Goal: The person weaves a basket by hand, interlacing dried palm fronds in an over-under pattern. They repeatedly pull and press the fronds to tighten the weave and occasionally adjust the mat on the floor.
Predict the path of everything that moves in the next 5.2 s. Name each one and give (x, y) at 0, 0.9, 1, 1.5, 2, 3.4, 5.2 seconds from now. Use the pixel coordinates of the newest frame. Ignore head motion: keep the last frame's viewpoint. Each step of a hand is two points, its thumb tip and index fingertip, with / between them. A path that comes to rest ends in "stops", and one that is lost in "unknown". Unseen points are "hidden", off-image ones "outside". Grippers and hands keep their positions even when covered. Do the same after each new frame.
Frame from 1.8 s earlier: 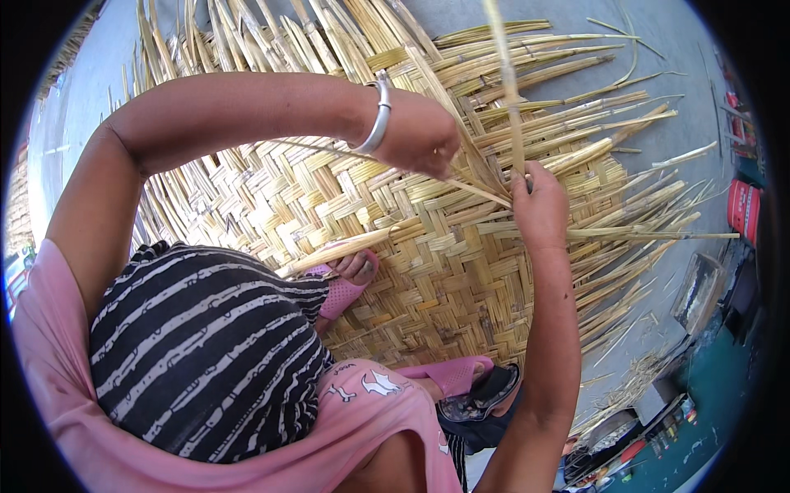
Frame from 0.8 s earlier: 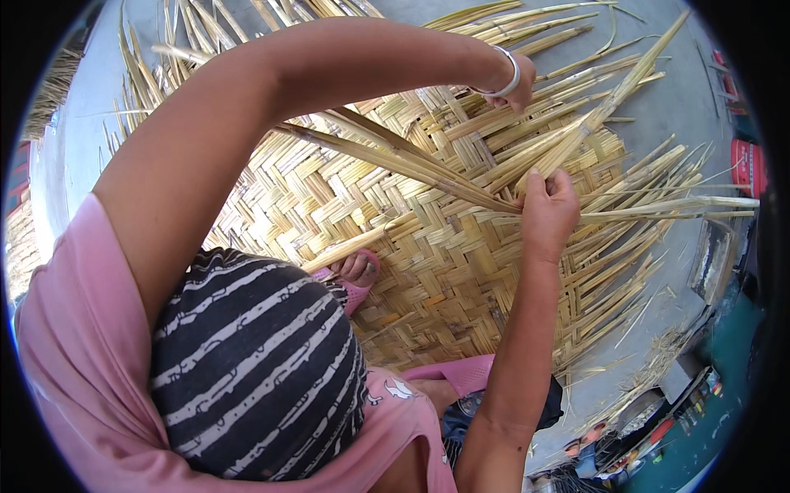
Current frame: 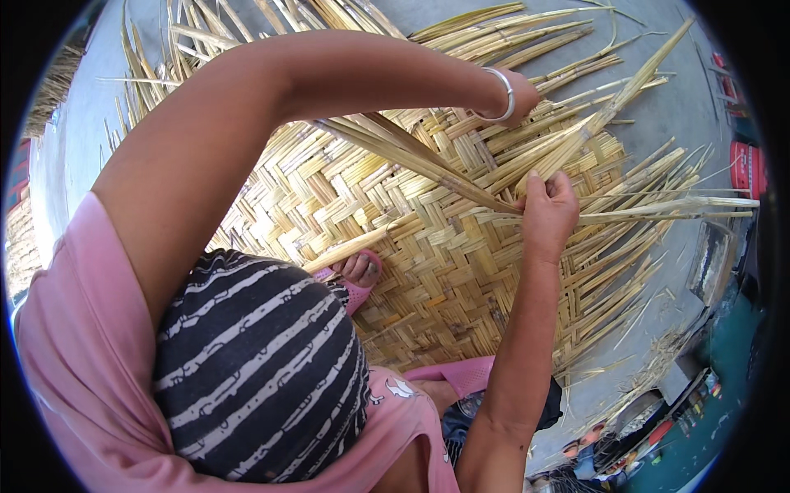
flat dried palm strip: (599, 120) (604, 135) (603, 136) (560, 68) (462, 73) (576, 70) hidden
broad dried palm strip: (407, 143) (407, 143) (407, 143) (407, 143) (407, 143) (407, 143) (486, 80)
long split dried palm strip: (383, 150) (383, 150) (383, 150) (383, 150) (383, 150) (383, 150) (497, 96)
left hand: (511, 114)/(511, 111) (522, 138)/(525, 119) (529, 142)/(530, 123) (544, 139)/(556, 130) (461, 73)/(465, 69) (515, 79)/(500, 64) (494, 35)/(484, 20)
right hand: (533, 171)/(534, 188) (540, 171)/(540, 186) (540, 169)/(541, 182) (516, 162)/(525, 161) (511, 159)/(517, 159) (504, 103)/(503, 111) (523, 160)/(518, 150)

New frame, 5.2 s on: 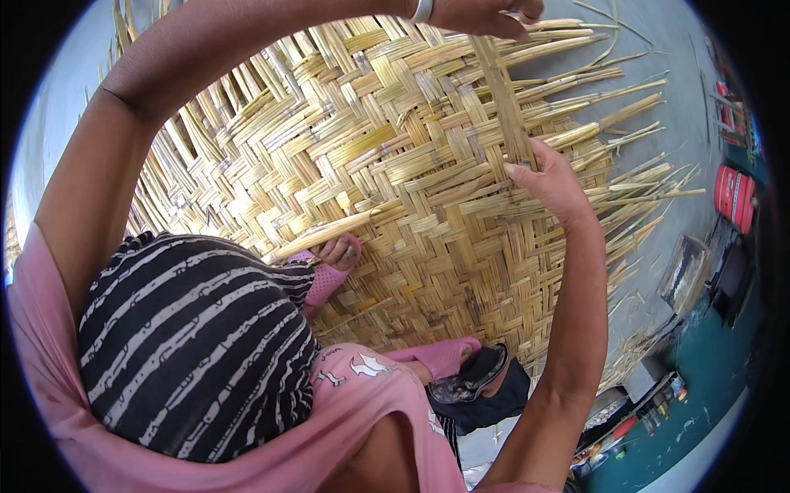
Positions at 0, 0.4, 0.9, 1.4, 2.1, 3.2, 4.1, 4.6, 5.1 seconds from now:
broad dried palm strip: (496, 80) (499, 84) (524, 89) (598, 155) (600, 149) (609, 173) (527, 90) (476, 69) (502, 36)
long split dried palm strip: (506, 99) (507, 103) (398, 106) (328, 107) stops
left hand: (510, 35)/(501, 17) (488, 67)/(484, 76) (528, 53)/(530, 70) (536, 126)/(534, 113) (507, 101)/(513, 91) (546, 154)/(541, 145) (545, 86)/(554, 79) (476, 56)/(479, 52) (486, 34)/(493, 34)
right hand: (514, 158)/(509, 146) (545, 152)/(532, 148) (519, 170)/(523, 176) (538, 181)/(534, 202) (537, 182)/(533, 205) (542, 194)/(536, 215) (526, 164)/(527, 162) (520, 167)/(521, 162) (493, 97)/(498, 109)

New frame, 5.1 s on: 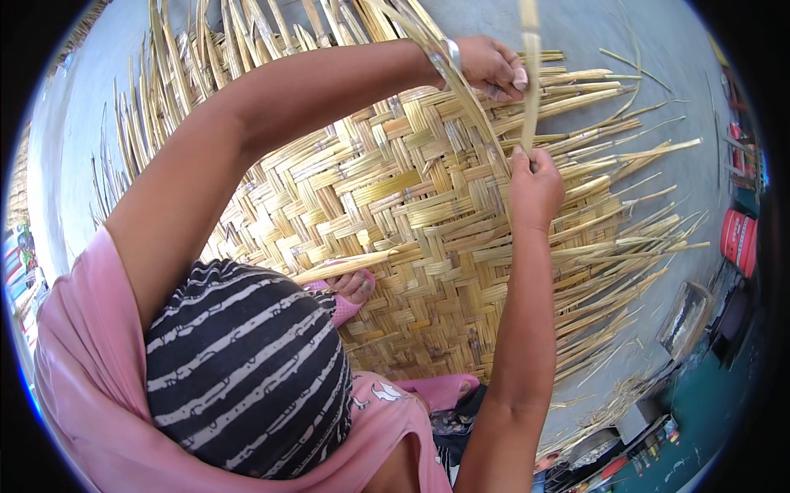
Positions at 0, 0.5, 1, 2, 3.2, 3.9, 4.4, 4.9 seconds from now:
broad dried palm strip: (531, 86) (598, 109) (595, 113) (618, 141) (618, 119) (470, 58) hidden hidden
long split dried palm strip: (454, 80) (454, 80) (454, 80) (454, 80) (454, 80) (454, 80) (528, 127) (608, 167)
left hand: (516, 85)/(523, 85) (530, 109)/(524, 84) (511, 93)/(514, 76) (533, 152)/(534, 139) (600, 108)/(587, 127) (471, 64)/(475, 56) (498, 95)/(497, 91) (587, 131)/(580, 126)
right hand: (517, 149)/(520, 159) (530, 159)/(526, 178) (526, 162)/(523, 178) (535, 167)/(532, 185) (514, 162)/(527, 147) (517, 164)/(527, 148) (535, 214)/(531, 201) (557, 228)/(562, 233)

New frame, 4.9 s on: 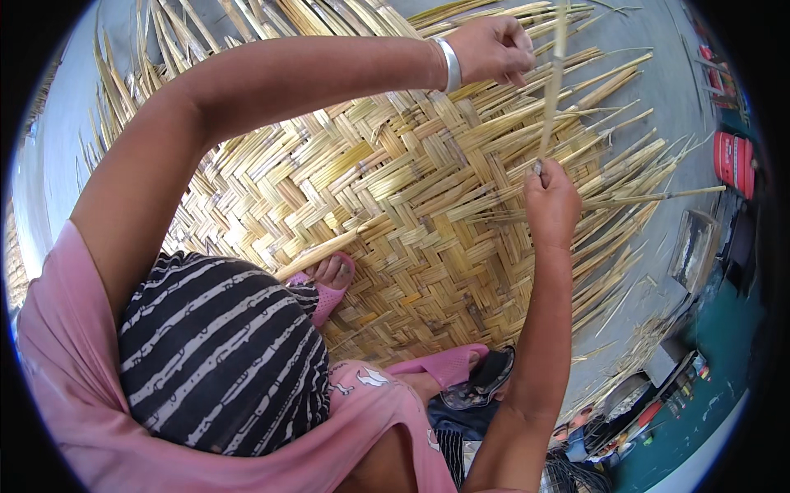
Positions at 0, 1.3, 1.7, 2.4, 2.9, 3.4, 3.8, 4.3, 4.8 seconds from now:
long split dried palm strip: (554, 80) (639, 175) (578, 77) (589, 55) (528, 66) (521, 63) (464, 70) (462, 63) (500, 25)
left hand: (534, 60)/(527, 58) (593, 141)/(573, 141) (574, 123)/(578, 121) (584, 83)/(587, 59) (532, 60)/(527, 47) (542, 74)/(543, 73) (475, 69)/(474, 66) (473, 61)/(476, 63) (478, 61)/(487, 53)
right hand: (531, 170)/(538, 174) (541, 180)/(545, 188) (529, 170)/(529, 173) (534, 170)/(528, 172) (537, 168)/(530, 169) (533, 168)/(532, 169) (519, 176)/(531, 169) (492, 120)/(505, 104) (494, 109)/(498, 121)

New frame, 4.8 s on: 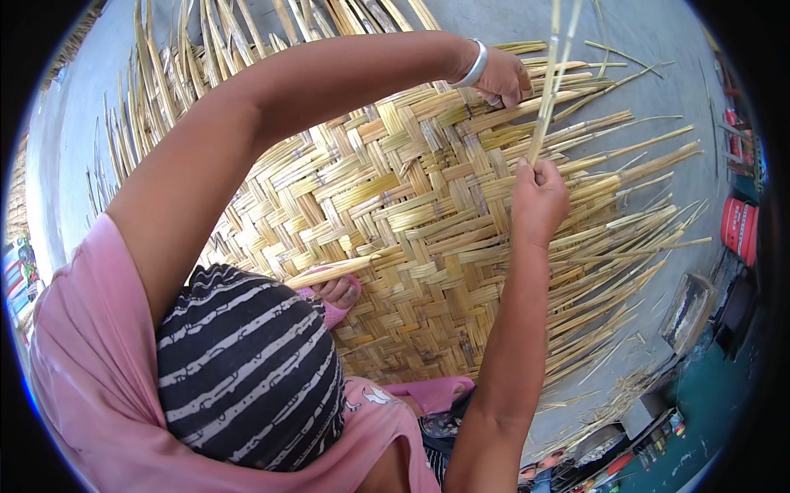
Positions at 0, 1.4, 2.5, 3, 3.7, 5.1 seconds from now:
long split dried palm strip: (549, 86) (628, 139) (591, 94) (563, 71) (470, 54) (425, 11)
left hand: (517, 111)/(526, 102) (568, 155)/(568, 149) (558, 84)/(554, 92) (575, 105)/(573, 103) (485, 49)/(483, 47) (418, 27)/(428, 34)
right hand: (523, 162)/(525, 173) (519, 165)/(525, 167) (535, 165)/(536, 156) (532, 166)/(529, 154) (516, 168)/(524, 163) (431, 62)/(441, 63)

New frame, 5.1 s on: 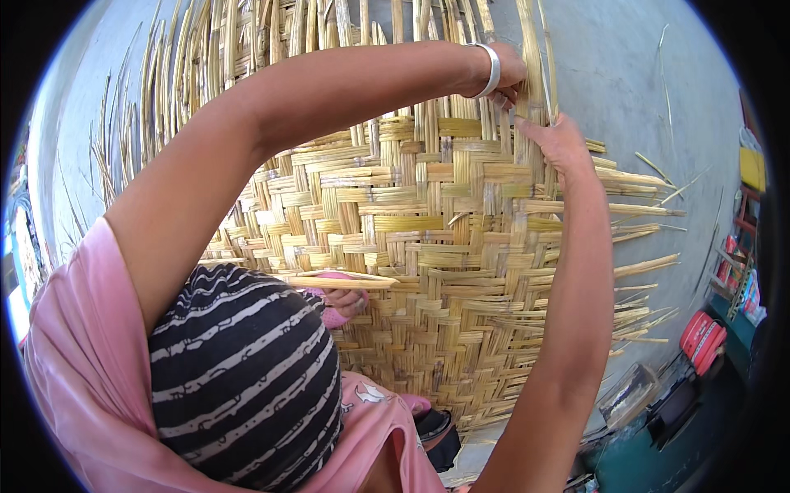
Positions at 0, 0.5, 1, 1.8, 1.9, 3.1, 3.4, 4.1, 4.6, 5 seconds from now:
long split dried palm strip: (536, 68) (568, 57) (579, 52) (590, 65) (588, 67) (663, 192) (645, 143) (666, 188) (590, 102) (611, 104)
short yellowish palm strip: (592, 145) (622, 100) (640, 118) (629, 125) (626, 130) (627, 127) (629, 129) (604, 132) (603, 141) (600, 150)
left hand: (522, 78)/(525, 88) (541, 125)/(541, 125) (558, 127)/(554, 126) (557, 125)/(560, 116) (556, 129)/(560, 119) (580, 157)/(578, 149) (591, 160)/(590, 151) (577, 147)/(578, 136) (577, 140)/(596, 132) (572, 164)/(570, 153)
right hand: (518, 120)/(523, 120) (550, 123)/(566, 133) (556, 125)/(579, 139) (547, 131)/(559, 129) (547, 134)/(558, 131) (584, 164)/(591, 162) (584, 149)/(583, 147) (594, 164)/(586, 161) (565, 168)/(561, 160) (572, 168)/(572, 164)

